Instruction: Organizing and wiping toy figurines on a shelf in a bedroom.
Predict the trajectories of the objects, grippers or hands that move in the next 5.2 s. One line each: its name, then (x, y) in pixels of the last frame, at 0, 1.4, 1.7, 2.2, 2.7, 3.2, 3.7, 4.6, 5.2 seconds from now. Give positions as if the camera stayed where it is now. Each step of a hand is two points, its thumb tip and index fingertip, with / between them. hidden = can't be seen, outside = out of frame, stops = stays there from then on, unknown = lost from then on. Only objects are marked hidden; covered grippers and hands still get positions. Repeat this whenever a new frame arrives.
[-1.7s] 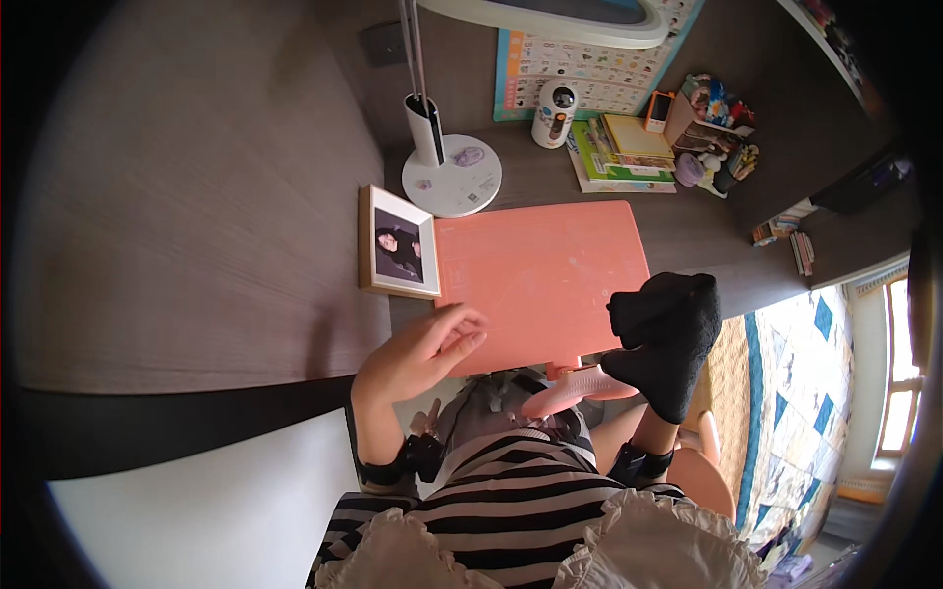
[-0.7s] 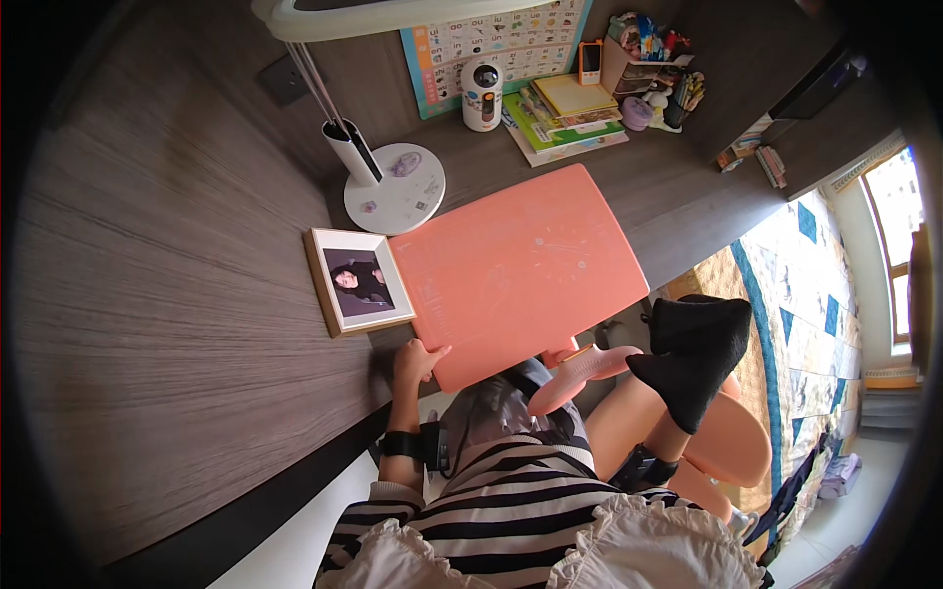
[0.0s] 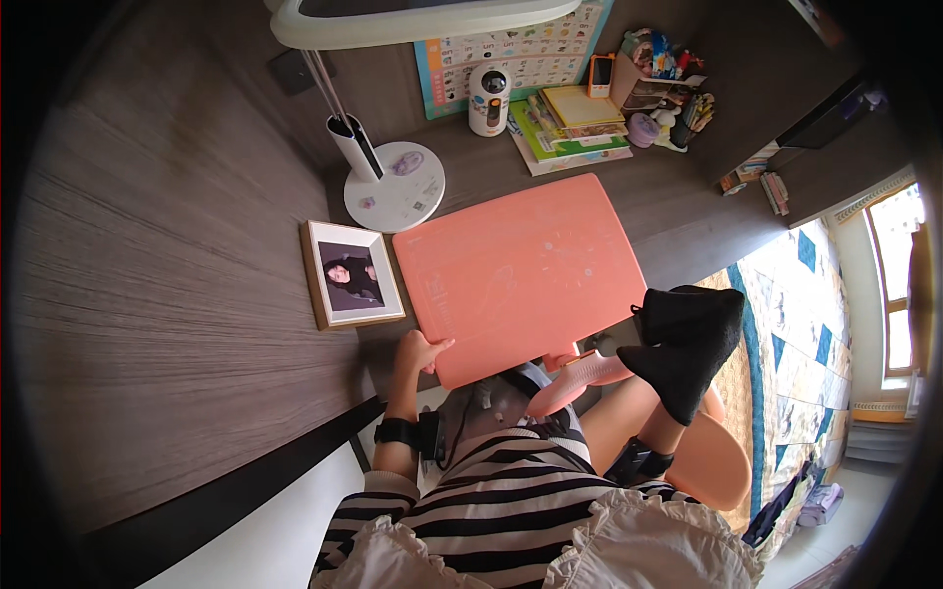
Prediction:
pink desk mat: (520, 277) (585, 251) (585, 251) (595, 250) (617, 229) stops
black cleaning cloth: (687, 346) (759, 272) (755, 280) (763, 272) (735, 248) (634, 259) (605, 281) (595, 244) (588, 256)
tiny orange figurine: hidden hidden hidden hidden hidden hidden (568, 233) (514, 218) (538, 223)
left hand: (451, 341)/(436, 354) (526, 311)/(506, 326) (528, 310)/(507, 325) (544, 303)/(517, 326) (580, 265)/(559, 274) (604, 232)/(606, 200) (564, 247)/(569, 218) (525, 227)/(513, 198) (533, 229)/(531, 211)
right hand: (656, 355)/(677, 351) (720, 260)/(739, 260) (732, 273)/(750, 271) (741, 263)/(755, 260) (698, 256)/(715, 236) (593, 276)/(600, 213) (569, 293)/(569, 236) (566, 275)/(544, 190) (560, 272)/(540, 224)

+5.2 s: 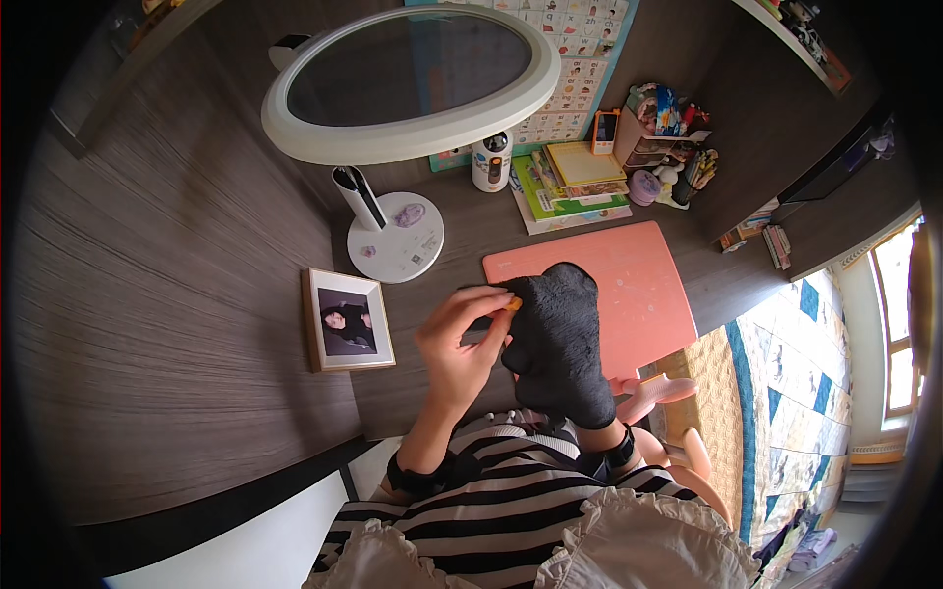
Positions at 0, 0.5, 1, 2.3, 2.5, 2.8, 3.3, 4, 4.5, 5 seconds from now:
black cleaning cloth: (557, 339) (555, 344) (555, 348) (557, 351) (556, 355) (555, 352) (554, 357) (557, 354) (561, 359) (564, 362)
left hand: (509, 309)/(506, 294) (509, 314)/(511, 305) (509, 313)/(512, 303) (506, 313)/(509, 309) (505, 313)/(507, 309) (504, 313)/(501, 312) (507, 316)/(505, 312) (507, 319)/(504, 321) (509, 321)/(510, 322) (500, 312)/(491, 308)
right hand: (531, 351)/(512, 308) (536, 374)/(523, 319) (528, 376)/(518, 326) (531, 389)/(521, 335) (534, 393)/(518, 339) (531, 394)/(509, 335) (530, 391)/(515, 344) (536, 398)/(514, 340) (533, 396)/(515, 329) (531, 403)/(526, 354)

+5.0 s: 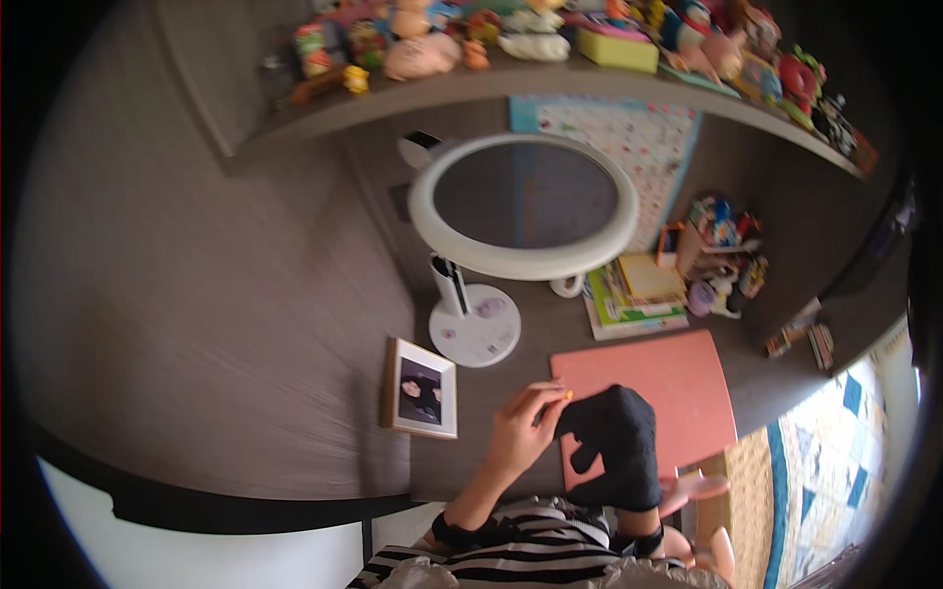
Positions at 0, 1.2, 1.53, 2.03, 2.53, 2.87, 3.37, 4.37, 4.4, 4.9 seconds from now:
tiny orange figurine: (567, 395) (265, 104) (263, 116) (271, 119) stops
tiny yellow duck figurine: (355, 80) (355, 80) (355, 80) (355, 80) (355, 80) (355, 80) (355, 80) (426, 316) (439, 340) (574, 393)
left hand: (566, 399)/(560, 395) (269, 107)/(256, 100) (269, 119)/(262, 113) (265, 119)/(264, 112) (259, 123)/(264, 109) (263, 107)/(263, 102) (260, 101)/(256, 98) (399, 311)/(390, 267) (434, 360)/(424, 317) (571, 391)/(581, 376)

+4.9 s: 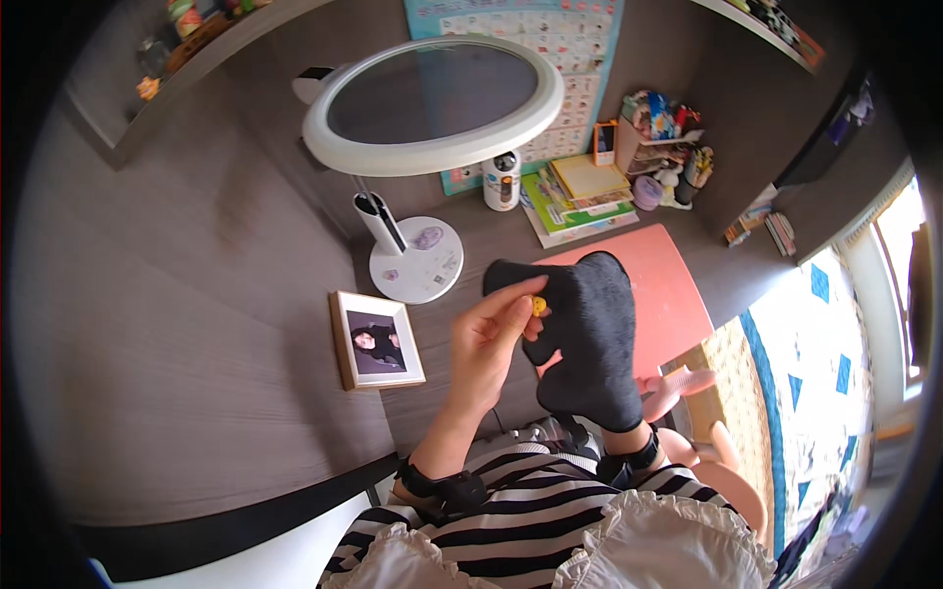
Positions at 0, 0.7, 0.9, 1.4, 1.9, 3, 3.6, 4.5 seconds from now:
black cleaning cloth: (585, 336) (615, 384) (602, 386) (576, 399) (580, 369) (561, 321) (550, 325) (577, 375)
left hand: (533, 304)/(541, 286) (602, 348)/(594, 352) (579, 360)/(570, 362) (565, 361)/(558, 365) (544, 327)/(536, 335) (508, 292)/(502, 293) (519, 291)/(510, 296) (542, 330)/(539, 329)
right hand: (569, 341)/(557, 301) (580, 398)/(598, 368) (567, 400)/(584, 381) (538, 400)/(564, 367) (547, 392)/(544, 347) (537, 346)/(516, 288) (526, 327)/(518, 289) (545, 342)/(549, 342)

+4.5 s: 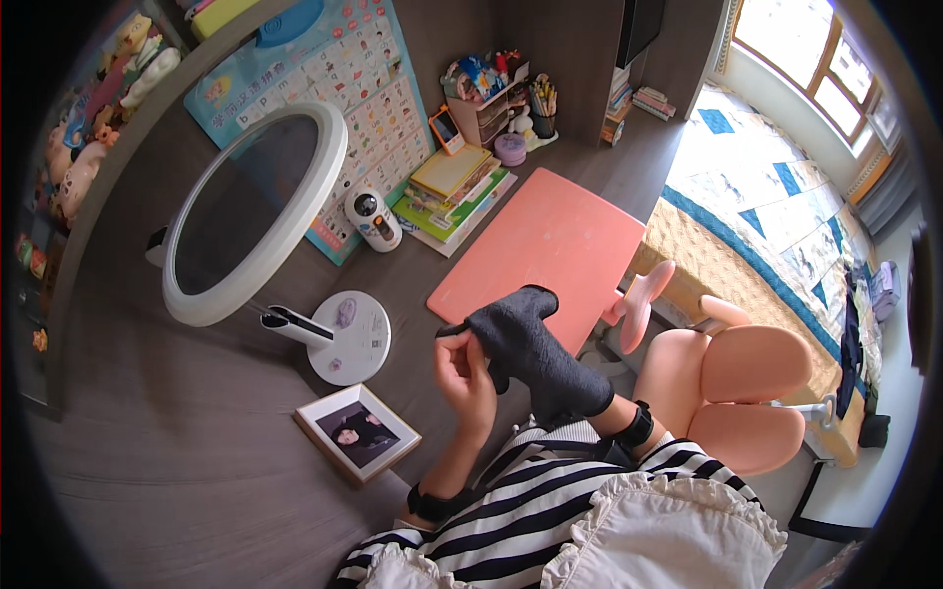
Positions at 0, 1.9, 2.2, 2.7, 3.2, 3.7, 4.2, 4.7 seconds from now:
black cleaning cloth: (533, 353) (543, 332) (545, 336) (531, 331) (529, 353) stops
left hand: (474, 336)/(472, 337) (447, 333)/(445, 319) (452, 332)/(447, 320) (471, 334)/(475, 333) (471, 339)/(467, 349) (478, 339)/(465, 332) stops
right hand: (486, 344)/(489, 342) (526, 368)/(520, 343) (508, 341)/(522, 345) (515, 343)/(500, 320) (483, 343)/(486, 342) (496, 358)/(505, 354) (504, 373)/(494, 356) (486, 361)/(491, 350)

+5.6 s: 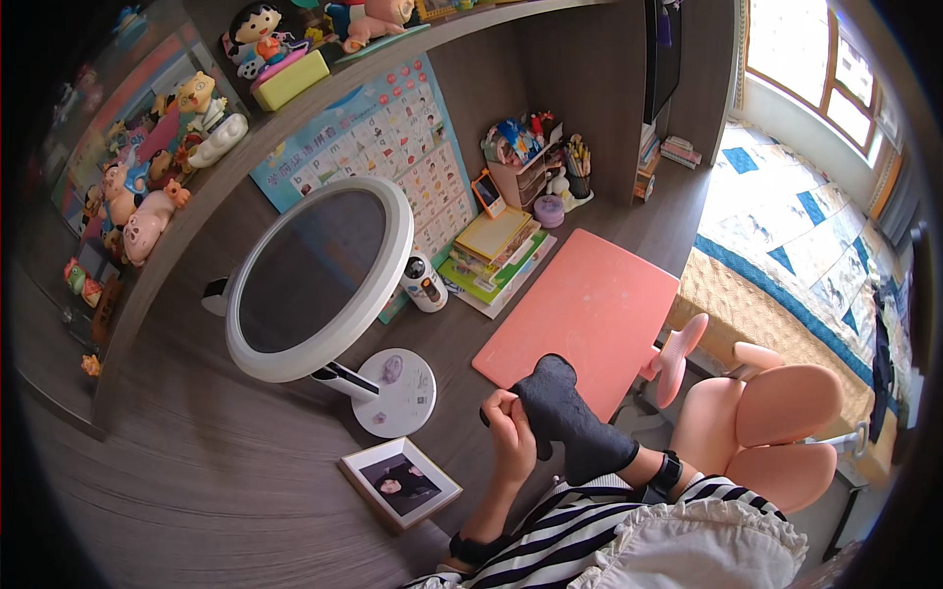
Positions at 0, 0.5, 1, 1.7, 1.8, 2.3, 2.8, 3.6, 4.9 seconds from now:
black cleaning cloth: (567, 418) (566, 411) (571, 408) (572, 407) (571, 409) (575, 405) (574, 402) (569, 409) (598, 372)
left hand: (516, 402)/(510, 394) (506, 397)/(500, 389) (513, 397)/(507, 386) (517, 396)/(509, 383) (513, 397)/(503, 387) (516, 397)/(514, 398) (509, 396)/(516, 393) (493, 397)/(499, 388) (405, 398)/(384, 389)
right hand: (529, 425)/(529, 415) (514, 408)/(515, 407) (543, 405)/(541, 401) (525, 408)/(524, 404) (523, 424)/(516, 418) (533, 404)/(526, 399) (547, 395)/(549, 391) (538, 431)/(527, 400) (557, 395)/(556, 371)

